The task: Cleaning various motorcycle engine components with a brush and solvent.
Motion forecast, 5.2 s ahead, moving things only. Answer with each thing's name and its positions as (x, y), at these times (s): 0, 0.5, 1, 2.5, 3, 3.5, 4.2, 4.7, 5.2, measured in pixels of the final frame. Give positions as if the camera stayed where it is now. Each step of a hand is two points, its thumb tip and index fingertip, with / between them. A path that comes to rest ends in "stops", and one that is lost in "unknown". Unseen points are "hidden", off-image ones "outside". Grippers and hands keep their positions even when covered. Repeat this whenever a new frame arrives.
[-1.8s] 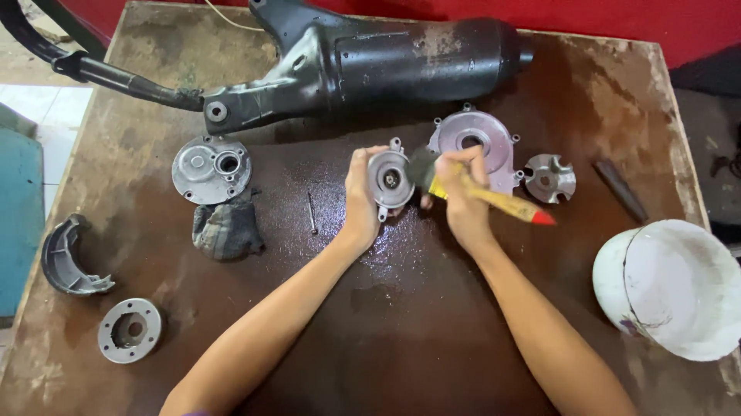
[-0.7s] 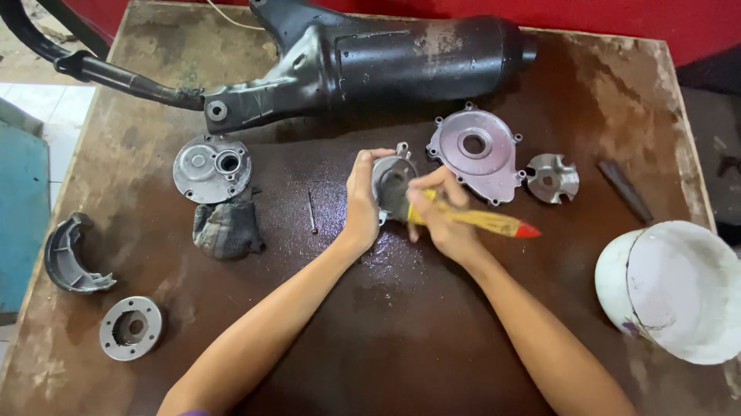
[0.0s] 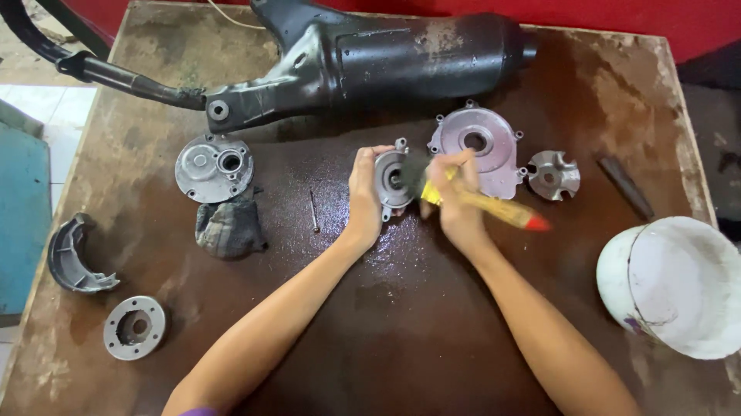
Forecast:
yellow paintbrush with red tip: (475, 200) (474, 200) (477, 192) (480, 194) (477, 201) (469, 202) (463, 215) (468, 205) (467, 208)
left hand: (368, 153)/(393, 155) (367, 154)/(393, 156) (365, 151)/(389, 154) (364, 153)/(392, 154) (382, 158)/(404, 162) (382, 157)/(402, 160) (374, 155)/(396, 156) (367, 154)/(391, 156) (365, 154)/(390, 155)

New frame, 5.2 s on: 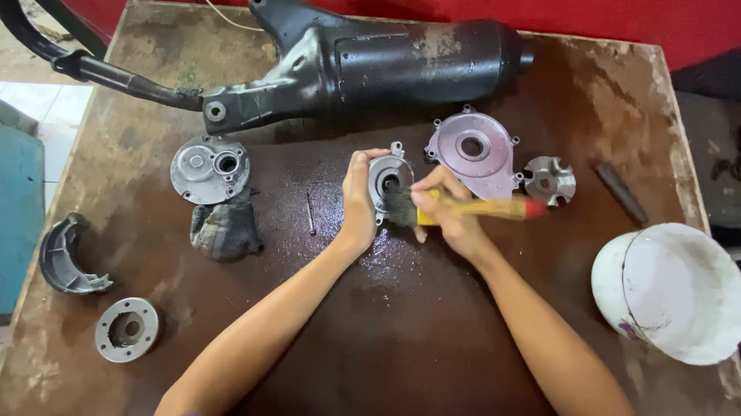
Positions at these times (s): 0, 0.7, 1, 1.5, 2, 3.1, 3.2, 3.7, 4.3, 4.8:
yellow paintbrush with red tip: (463, 208) (472, 208) (472, 205) (593, 134) (604, 95) (280, 159) (301, 161) (542, 130) (553, 191) (458, 200)
small round metal housing with mounting ears: (390, 183) (390, 182) (391, 181) (490, 115) (550, 101) (542, 113) stops
round silver gear cover with offset hole: (210, 170) (210, 170) (210, 170) (210, 170) (210, 170) (201, 171) (205, 173) (286, 184) (369, 166) (394, 178)
left hand: (360, 155)/(385, 156) (360, 154)/(386, 155) (359, 154)/(386, 155) (503, 109)/(485, 108) (543, 95)/(537, 108) (235, 185)/(216, 160) (238, 171)/(213, 157) (228, 149)/(285, 140) (328, 142)/(359, 140) (356, 158)/(374, 150)
right hand: (425, 185)/(429, 182) (427, 183)/(430, 180) (427, 183)/(431, 180) (542, 120)/(546, 127) (568, 103)/(572, 106) (225, 150)/(233, 153) (240, 143)/(246, 147) (480, 124)/(495, 121) (486, 161)/(497, 157) (421, 162)/(423, 165)

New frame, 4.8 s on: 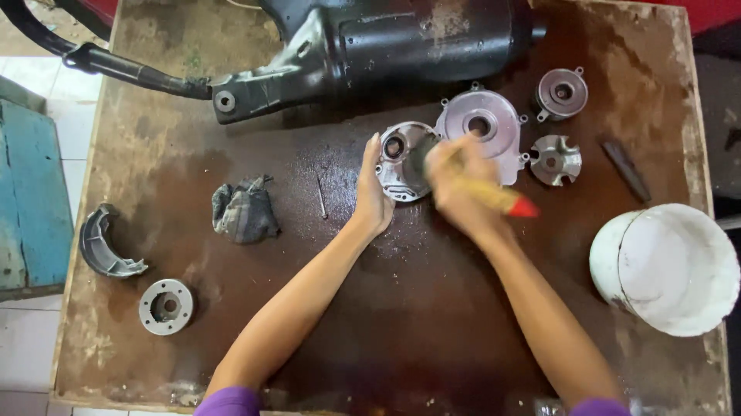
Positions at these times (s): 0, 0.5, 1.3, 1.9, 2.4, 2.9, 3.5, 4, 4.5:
yellow paintbrush with red tip: (470, 188) (461, 198) (471, 192) (481, 198) (483, 193) (483, 190) (457, 202) stops
left hand: (371, 143)/(388, 133) (370, 140)/(384, 131) (368, 143)/(385, 131) (365, 143)/(388, 136) (363, 145)/(390, 141) (365, 144)/(395, 138) (368, 144)/(395, 136) (371, 145)/(390, 147) (380, 149)/(385, 158)
right hand: (436, 151)/(437, 153) (425, 177)/(428, 182) (430, 177)/(431, 176) (445, 168)/(452, 165) (447, 164)/(453, 163) (447, 159)/(451, 158) (416, 182)/(420, 172) (418, 177)/(419, 158) (421, 170)/(424, 151)

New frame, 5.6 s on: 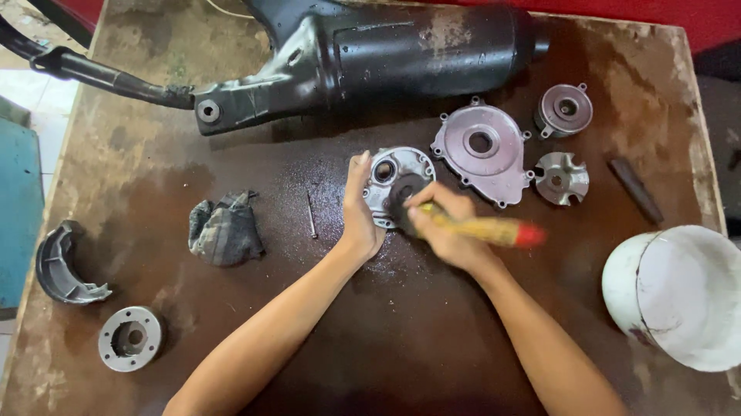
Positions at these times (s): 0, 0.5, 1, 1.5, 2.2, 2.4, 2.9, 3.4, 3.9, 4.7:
yellow paintbrush with red tip: (463, 225) (461, 227) (464, 222) (464, 217) (461, 223) (477, 212) (481, 208) (473, 213) (473, 217) (463, 227)
left hand: (362, 157)/(372, 165) (356, 157)/(369, 159) (355, 157)/(369, 154) stops
right hand: (414, 211)/(414, 209) (413, 212)/(422, 204) (414, 207)/(419, 204) (413, 207)/(416, 202) (413, 201)/(418, 199) (436, 180)/(439, 179) (439, 177)/(443, 175) (432, 181)/(435, 180) (427, 187)/(431, 187) (414, 209)/(413, 203)

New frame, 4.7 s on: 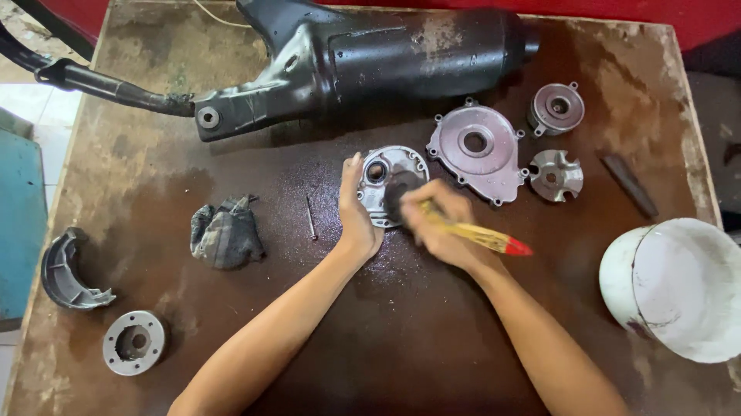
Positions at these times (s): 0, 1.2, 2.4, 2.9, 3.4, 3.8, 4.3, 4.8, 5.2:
yellow paintbrush with red tip: (456, 226) (462, 213) (468, 205) (469, 207) (468, 208) (453, 224) (456, 222) (459, 219) (466, 208)
right hand: (408, 210)/(408, 204) (421, 184)/(417, 173) (422, 184)/(414, 176) (426, 182)/(419, 173) (423, 186)/(412, 182) (405, 208)/(398, 200) (411, 205)/(401, 199) (416, 198)/(408, 188) (418, 195)/(408, 191)

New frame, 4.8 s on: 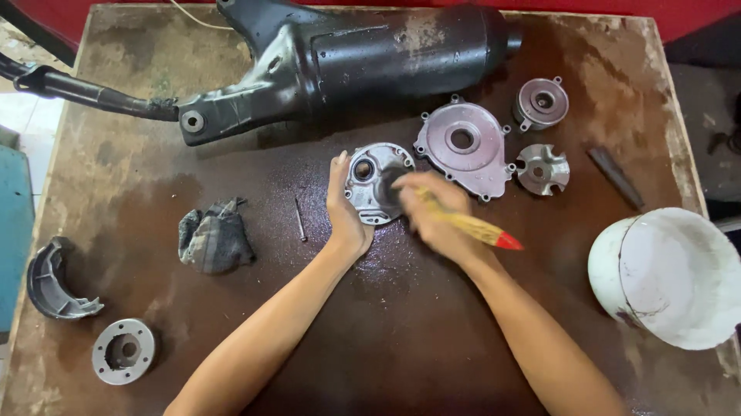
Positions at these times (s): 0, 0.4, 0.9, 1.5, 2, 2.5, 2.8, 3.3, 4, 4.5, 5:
yellow paintbrush with red tip: (447, 216) (453, 205) (447, 214) (460, 205) (451, 209) (447, 214) (453, 205) (449, 213) (459, 209) stops
right hand: (403, 197)/(395, 187) (405, 194)/(395, 191) (397, 206)/(387, 201) (414, 184)/(403, 180) (402, 201)/(392, 196) (397, 208)/(389, 203) (403, 198)/(393, 195) (397, 208)/(388, 202) (414, 186)/(403, 181) (420, 180)/(411, 173) (419, 179)/(409, 173)

